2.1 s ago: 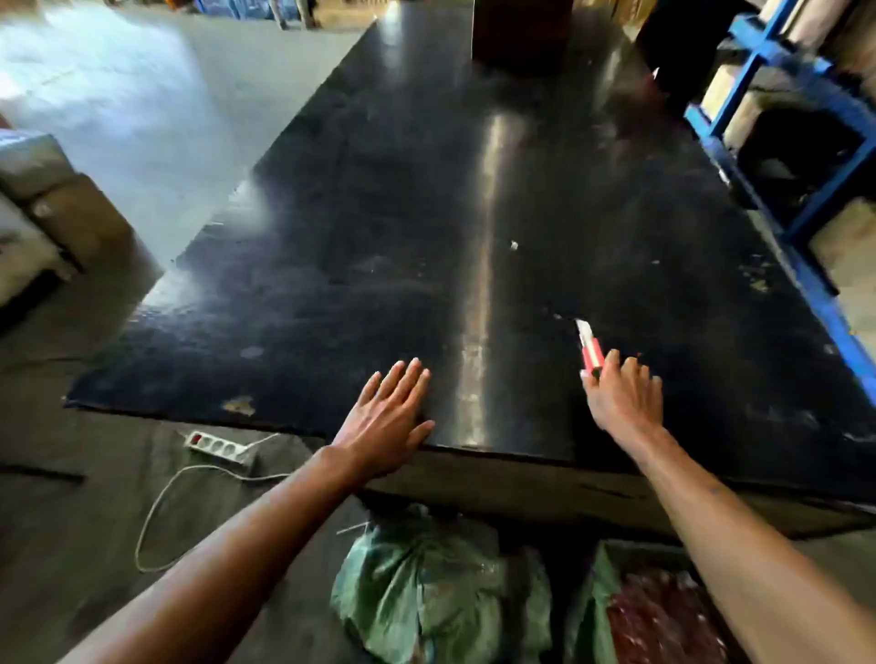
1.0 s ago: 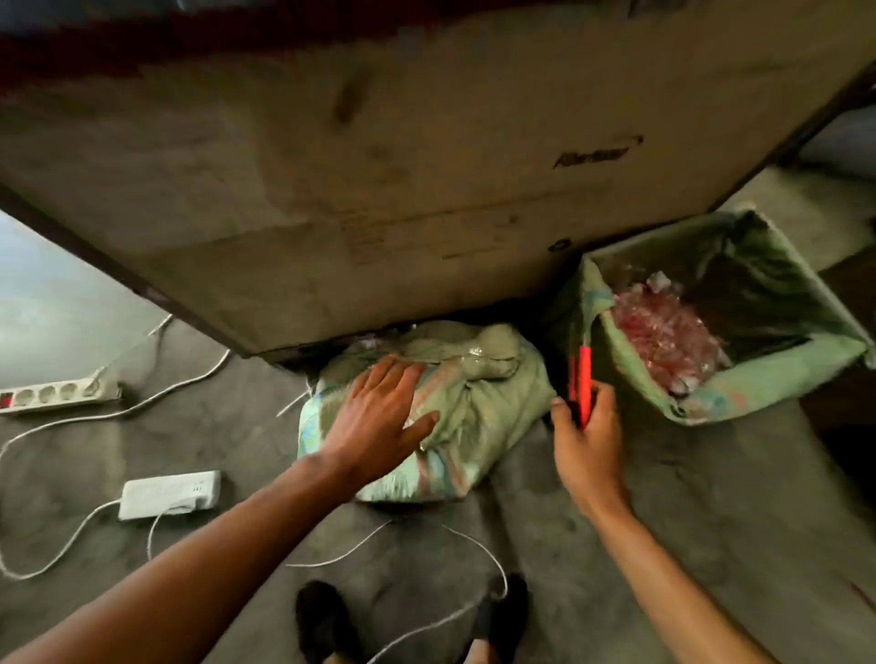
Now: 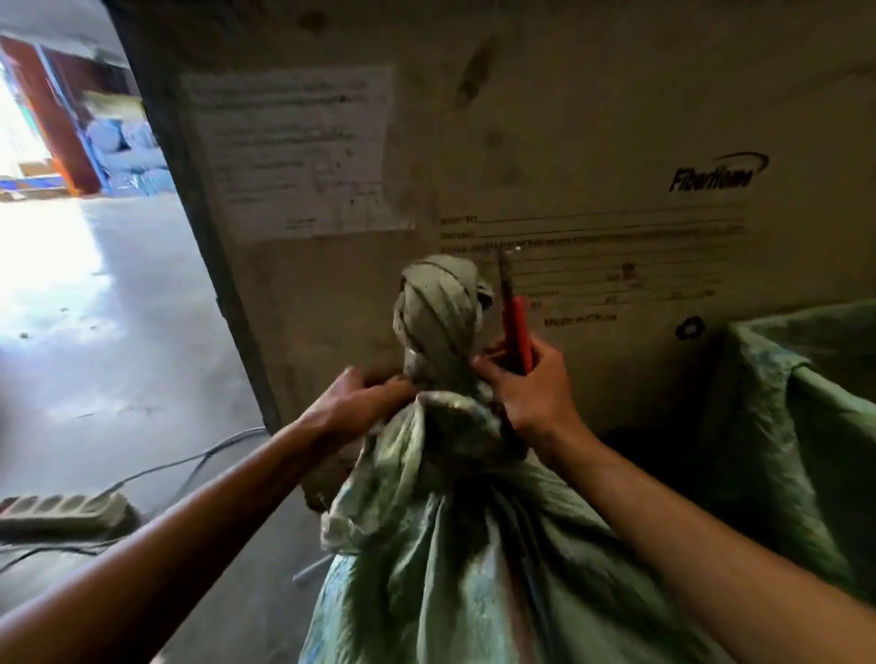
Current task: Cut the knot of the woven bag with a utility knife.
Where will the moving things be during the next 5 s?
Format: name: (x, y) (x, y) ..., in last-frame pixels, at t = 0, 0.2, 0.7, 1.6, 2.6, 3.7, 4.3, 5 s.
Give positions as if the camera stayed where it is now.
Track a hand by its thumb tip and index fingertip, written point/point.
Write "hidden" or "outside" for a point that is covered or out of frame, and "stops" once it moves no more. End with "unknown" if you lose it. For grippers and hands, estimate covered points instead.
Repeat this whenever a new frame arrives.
red utility knife: (517, 333) (486, 354) (485, 381) (526, 468) (500, 459) (498, 361) (502, 366) (447, 395)
green striped woven bag: (458, 534) (447, 543) (433, 523) (452, 573) (452, 580) (463, 571) (455, 542) (438, 550)
left hand: (428, 387)/(425, 388) (399, 411)/(415, 404) (362, 321)/(391, 336) (377, 369)/(396, 378) (385, 371)/(408, 384) (409, 406)/(431, 417) (438, 410)/(435, 377) (383, 347)/(411, 369)
right hand: (463, 358)/(477, 354) (444, 378)/(449, 382) (437, 416)/(457, 429) (517, 487)/(533, 465) (488, 475)/(521, 454) (479, 372)/(505, 360) (492, 358)/(464, 387) (437, 404)/(436, 419)

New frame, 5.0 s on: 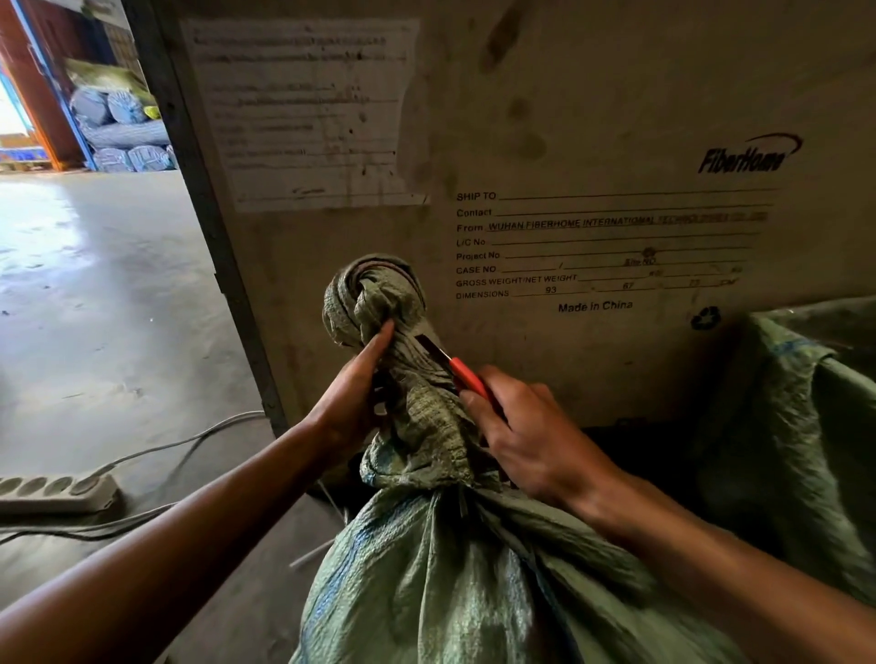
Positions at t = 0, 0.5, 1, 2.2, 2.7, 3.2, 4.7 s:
red utility knife: (468, 379) (463, 380) (531, 363) (540, 352) (566, 319) (526, 352) (530, 353)
green striped woven bag: (452, 541) (448, 549) (452, 535) (483, 511) (496, 514) (466, 530) (482, 558)
left hand: (397, 327)/(422, 352) (394, 321)/(403, 335) (392, 323)/(404, 339) (455, 359)/(456, 355) (464, 368)/(465, 360) (432, 302)/(428, 328) (462, 386)/(464, 373)
right hand: (457, 388)/(455, 404) (457, 391)/(450, 404) (501, 375)/(503, 376) (491, 387)/(503, 359) (523, 322)/(515, 321) (509, 358)/(510, 392) (485, 385)/(477, 362)

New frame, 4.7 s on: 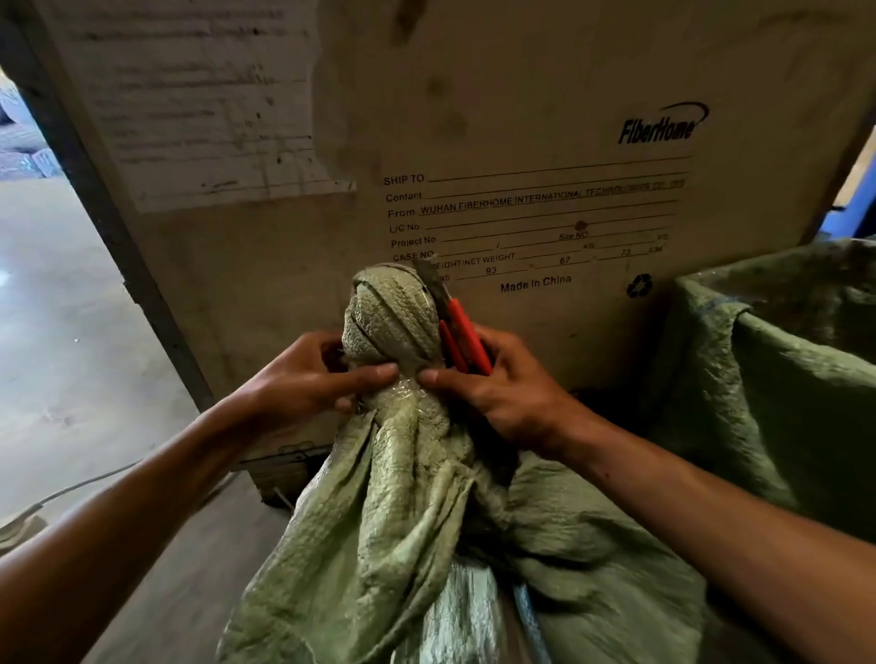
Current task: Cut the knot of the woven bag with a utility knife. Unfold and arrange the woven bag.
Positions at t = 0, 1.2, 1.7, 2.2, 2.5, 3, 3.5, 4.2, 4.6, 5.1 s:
red utility knife: (465, 335) (539, 290) (448, 369) (422, 395) (435, 416) (485, 318) (610, 375) outside outside outside
green striped woven bag: (431, 548) (447, 521) (431, 545) (427, 547) (429, 542) (443, 521) (472, 563) (521, 594) (490, 557) (477, 497)
left hand: (397, 376)/(402, 362) (393, 294)/(376, 315) (383, 299)/(366, 331) (359, 290)/(350, 317) (350, 295)/(343, 323) (424, 352)/(411, 328) (487, 378)/(450, 352) (555, 426)/(558, 405) (453, 375)/(454, 359) (458, 348)/(461, 316)
right hand: (423, 373)/(414, 350) (510, 299)/(502, 293) (436, 383)/(439, 403) (421, 415)/(423, 426) (432, 442)/(438, 458) (446, 352)/(452, 320) (580, 379)/(584, 384) (724, 649)/(731, 646) (532, 440)/(532, 345) (574, 311)/(555, 268)

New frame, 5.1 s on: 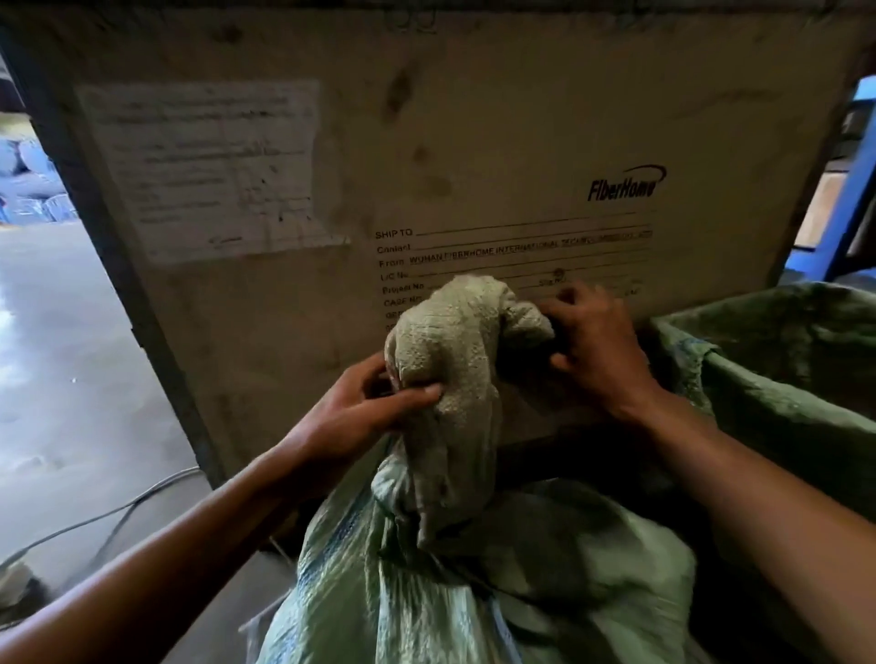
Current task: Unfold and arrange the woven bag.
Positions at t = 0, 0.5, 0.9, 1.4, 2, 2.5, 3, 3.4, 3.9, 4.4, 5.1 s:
green striped woven bag: (458, 534) (467, 519) (451, 521) (457, 510) (428, 519) (473, 397) hidden hidden hidden hidden hidden
left hand: (437, 390)/(442, 360) (402, 403)/(436, 391) (435, 368)/(431, 333) (438, 325)/(444, 336) (418, 238)/(424, 207) (450, 300)/(461, 301) unknown
right hand: (549, 353)/(531, 313) (580, 334)/(557, 289) (503, 302)/(482, 335) (503, 290)/(472, 311) (452, 359)/(451, 327) (592, 218)/(564, 223) unknown

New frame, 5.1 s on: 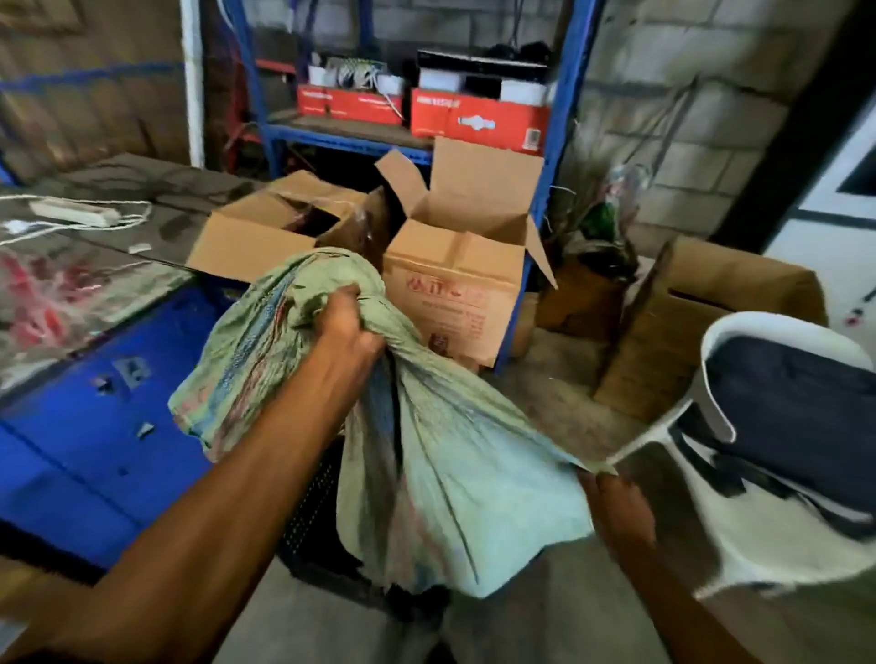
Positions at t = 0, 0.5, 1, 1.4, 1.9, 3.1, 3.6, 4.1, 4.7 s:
green striped woven bag: (411, 424) (410, 436) (434, 447) (424, 464) (436, 469) (394, 429) (384, 399) (363, 404) (328, 308)
left hand: (367, 287)/(382, 284) (360, 360)/(376, 369) (391, 409)/(390, 437) (448, 420)/(454, 416) (408, 431)/(418, 402) (365, 357)/(371, 346) (309, 346)/(316, 331) (332, 358)/(335, 338) (276, 227)/(277, 219)
right hand: (584, 473)/(594, 485) (551, 382)/(549, 406) (512, 360)/(533, 377) (444, 400)/(459, 409) (461, 427)/(454, 414) (463, 417)/(458, 410) (422, 347)/(425, 347) (417, 398)/(430, 384) (410, 169)/(395, 188)

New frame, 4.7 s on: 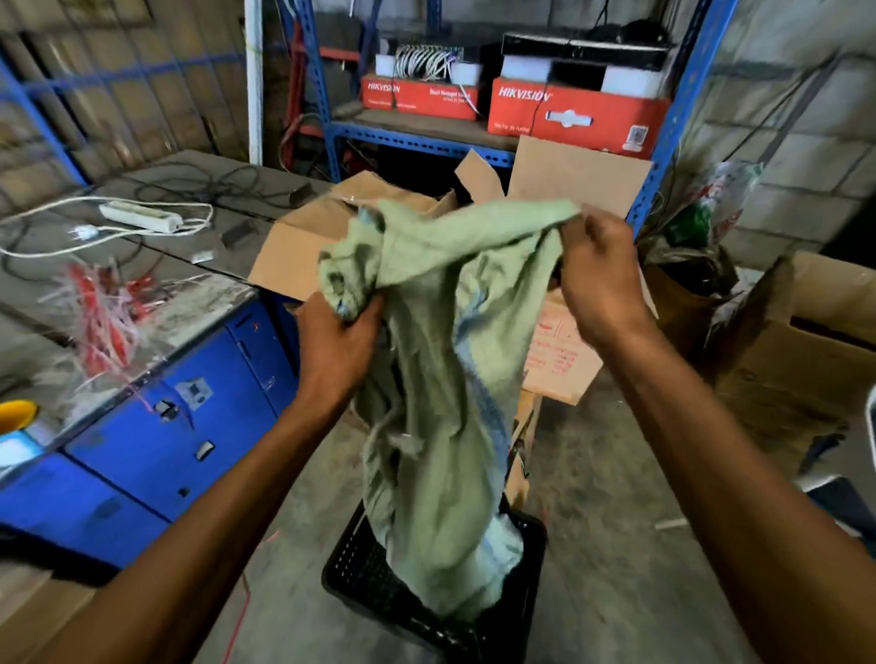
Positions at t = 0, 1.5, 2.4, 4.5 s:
green striped woven bag: (438, 397) (445, 287) (402, 342) hidden
left hand: (373, 287)/(374, 273) (480, 322)/(427, 268) (321, 264)/(328, 284) unknown
right hand: (560, 214)/(537, 241) (408, 197)/(420, 162) (406, 251)/(412, 190) unknown

